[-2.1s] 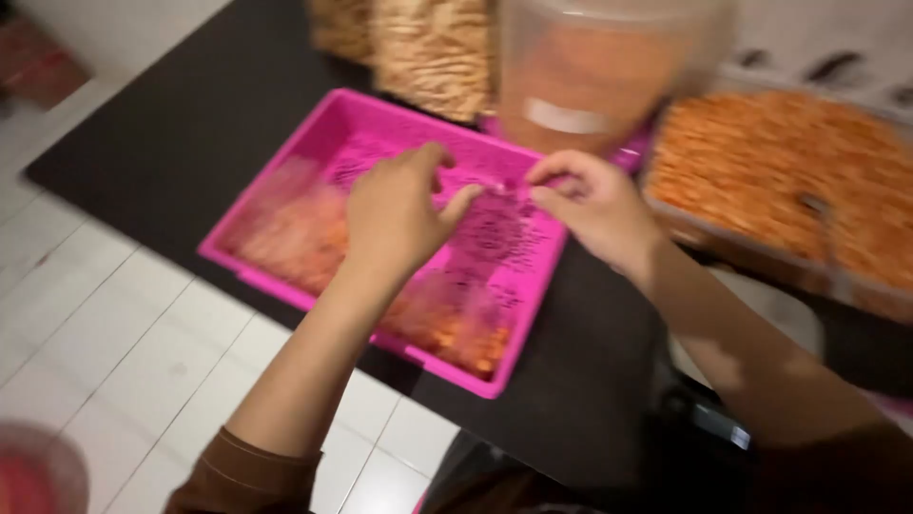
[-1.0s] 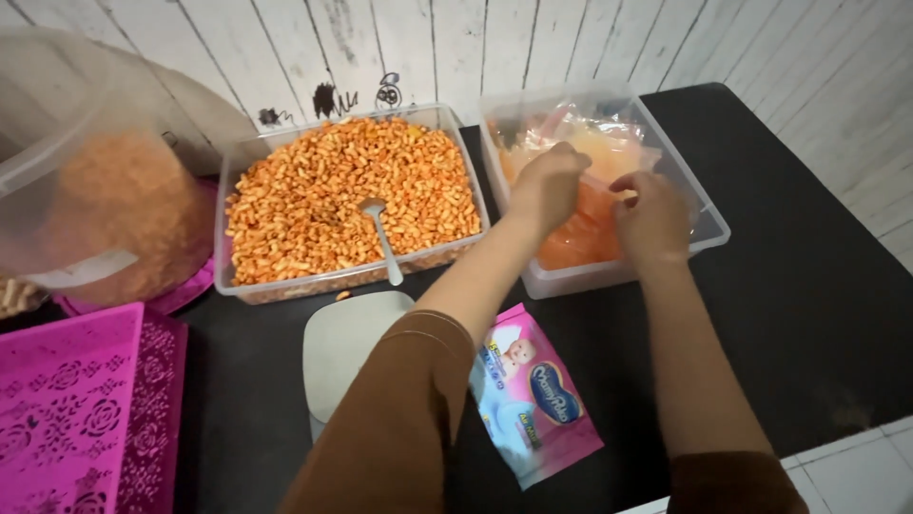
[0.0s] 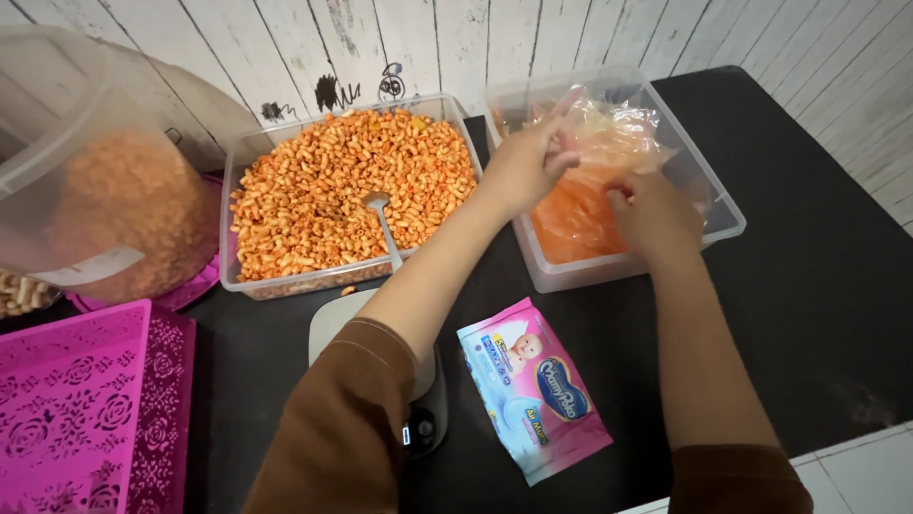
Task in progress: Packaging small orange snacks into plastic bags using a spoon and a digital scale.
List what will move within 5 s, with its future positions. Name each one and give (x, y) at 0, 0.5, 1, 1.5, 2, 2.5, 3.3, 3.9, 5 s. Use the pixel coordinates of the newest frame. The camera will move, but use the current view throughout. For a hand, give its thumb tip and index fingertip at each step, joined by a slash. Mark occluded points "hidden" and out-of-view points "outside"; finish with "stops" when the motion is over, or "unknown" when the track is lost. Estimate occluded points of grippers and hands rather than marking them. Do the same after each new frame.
metal spoon: (387, 231) (387, 231) (387, 231) (387, 231) (363, 189) (364, 172) (296, 172) (367, 174) (307, 155)
small clear zip bag: (565, 117) (463, 151) (328, 201) (276, 213) (267, 207) (273, 214) (279, 218) (274, 211) (273, 212)
left hand: (595, 160)/(587, 148) (473, 145)/(473, 145) (349, 221)/(337, 213) (316, 225)/(272, 181) (295, 215)/(247, 173) (311, 225)/(270, 183) (319, 223)/(266, 180) (314, 218)/(263, 182) (315, 216)/(258, 176)
right hand: (608, 192)/(603, 188) (619, 177)/(613, 165) (353, 209)/(333, 195) (380, 214)/(365, 214) (349, 191)/(352, 190) (367, 159)/(365, 171) (293, 161)/(293, 171) (371, 159)/(368, 164) (311, 137)/(313, 144)

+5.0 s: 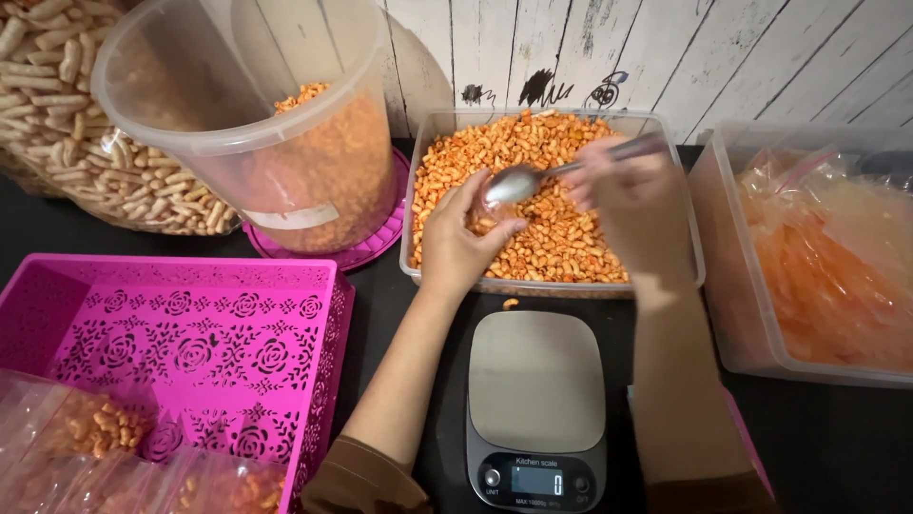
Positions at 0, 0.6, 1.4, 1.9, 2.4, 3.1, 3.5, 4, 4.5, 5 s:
metal spoon: (571, 168) (583, 188) (603, 169) (511, 200) (565, 194) (548, 258) stops
small clear zip bag: (489, 211) (485, 207) (489, 208) (482, 213) (477, 209) (536, 337) (531, 398) (530, 390) (530, 390) (515, 397)
left hand: (531, 227)/(487, 170) (525, 220)/(482, 170) (529, 226)/(487, 172) (514, 221)/(487, 172) (468, 192)/(473, 161) (554, 294)/(551, 280) (525, 366)/(510, 361) (427, 299)/(433, 294) (496, 342)/(494, 335) (486, 399)/(490, 392)
right hand: (593, 153)/(584, 158) (597, 175)/(588, 181) (622, 155)/(615, 163) (505, 202)/(494, 204) (556, 192)/(554, 192) (559, 306)/(567, 267) (553, 361)/(555, 356) (646, 330)/(634, 321) (595, 345)/(598, 324) (561, 376)/(561, 365)

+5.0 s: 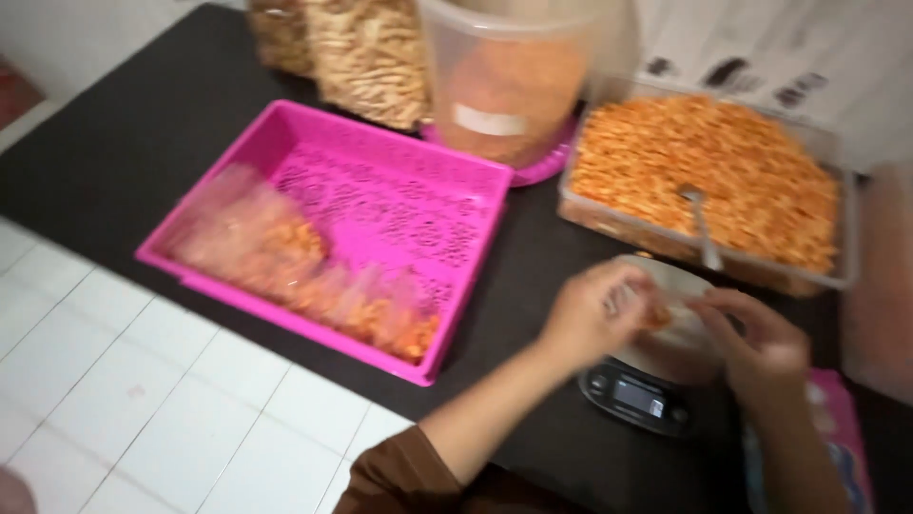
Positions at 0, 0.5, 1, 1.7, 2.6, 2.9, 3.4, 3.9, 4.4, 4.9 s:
small clear zip bag: (662, 310) (416, 240) (304, 249) (335, 287) hidden hidden hidden hidden hidden hidden
left hand: (642, 298)/(650, 291) (395, 249)/(403, 235) (281, 247)/(277, 237) (373, 198)/(358, 176) outside outside outside outside outside outside
right hand: (702, 311)/(704, 303) (442, 221)/(430, 211) (324, 250)/(325, 226) (423, 208)/(413, 193) outside outside outside outside outside outside

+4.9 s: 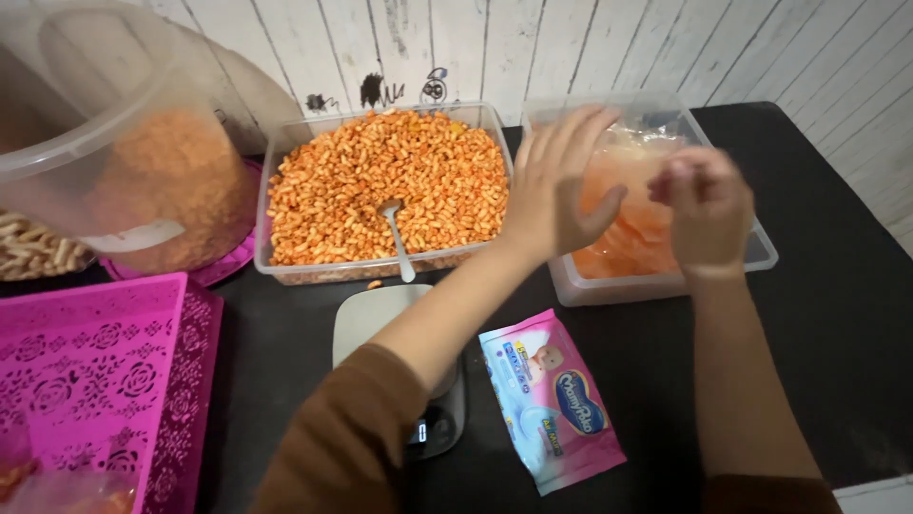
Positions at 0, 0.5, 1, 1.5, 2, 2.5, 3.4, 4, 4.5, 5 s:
metal spoon: (398, 238) (398, 238) (398, 238) (398, 238) (388, 220) (440, 144) (416, 141) (419, 138) (422, 171) (425, 148)
small clear zip bag: (649, 183) (430, 200) (342, 199) (341, 200) (321, 195) stops
left hand: (625, 187)/(616, 114) (425, 204)/(415, 193) (373, 228)/(340, 169) (365, 218)/(339, 173) (354, 202)/(320, 166) (351, 200)/(318, 167) (350, 200)/(319, 168) (352, 200)/(310, 160) stops
right hand: (681, 158)/(669, 167) (449, 192)/(447, 167) (357, 198)/(340, 181) (392, 206)/(380, 199) (391, 241)/(375, 242) (439, 129)/(438, 138) (429, 118)/(423, 130) (431, 115)/(423, 132) (434, 155)/(424, 162) (444, 129)/(434, 135)

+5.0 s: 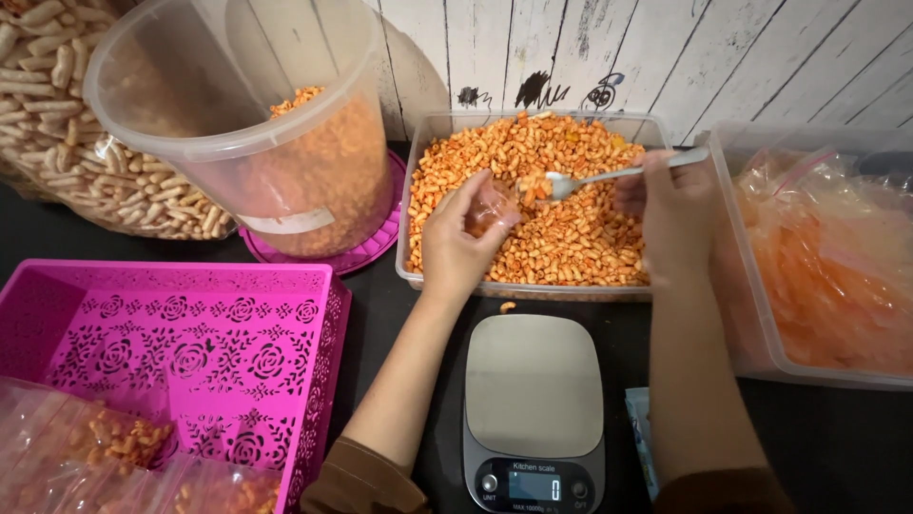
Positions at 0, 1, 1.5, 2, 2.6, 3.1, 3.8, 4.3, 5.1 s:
metal spoon: (616, 174) (606, 176) (589, 195) (586, 196) (559, 186) (575, 185) (544, 248) stops
small clear zip bag: (491, 208) (488, 208) (489, 208) (484, 206) (493, 215) (475, 206) (547, 362) (541, 384) (541, 384)
left hand: (519, 221)/(489, 173) (515, 217)/(482, 170) (514, 216)/(483, 170) (516, 211)/(480, 170) (524, 226)/(487, 171) (465, 190)/(475, 164) (545, 314)/(540, 300) (481, 331)/(473, 326) (493, 331)/(490, 325)
right hand: (655, 159)/(639, 164) (632, 160)/(616, 184) (612, 181)/(598, 186) (607, 181)/(594, 185) (583, 170)/(574, 172) (578, 200)/(576, 194) (574, 316)/(572, 305) (594, 342)/(596, 322) (640, 326)/(640, 311)

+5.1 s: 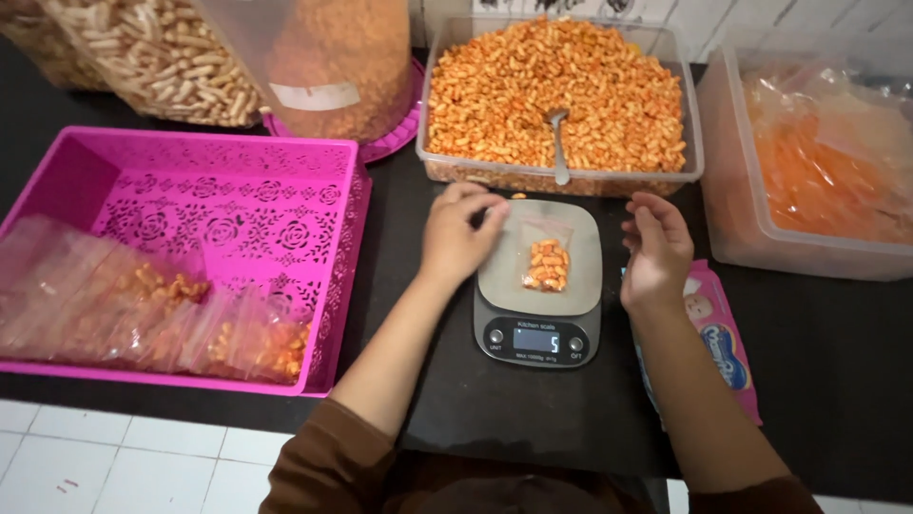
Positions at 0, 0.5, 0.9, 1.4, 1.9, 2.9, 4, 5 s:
small clear zip bag: (546, 257) (543, 261) (469, 276) (161, 268) (170, 294) hidden hidden hidden
small clear zip bag: hidden hidden hidden hidden hidden hidden (878, 150) (546, 82)
left hand: (506, 207)/(503, 203) (536, 212)/(532, 214) (440, 280)/(446, 271) (123, 280)/(128, 271) (116, 307)/(118, 307) (682, 217)/(680, 187) (840, 162)/(833, 140) (547, 91)/(527, 94)
right hand: (641, 211)/(643, 198) (605, 217)/(605, 196) (502, 242)/(496, 248) (172, 251)/(157, 245) (212, 307)/(205, 271) (732, 174)/(735, 164) outside (555, 79)/(544, 68)

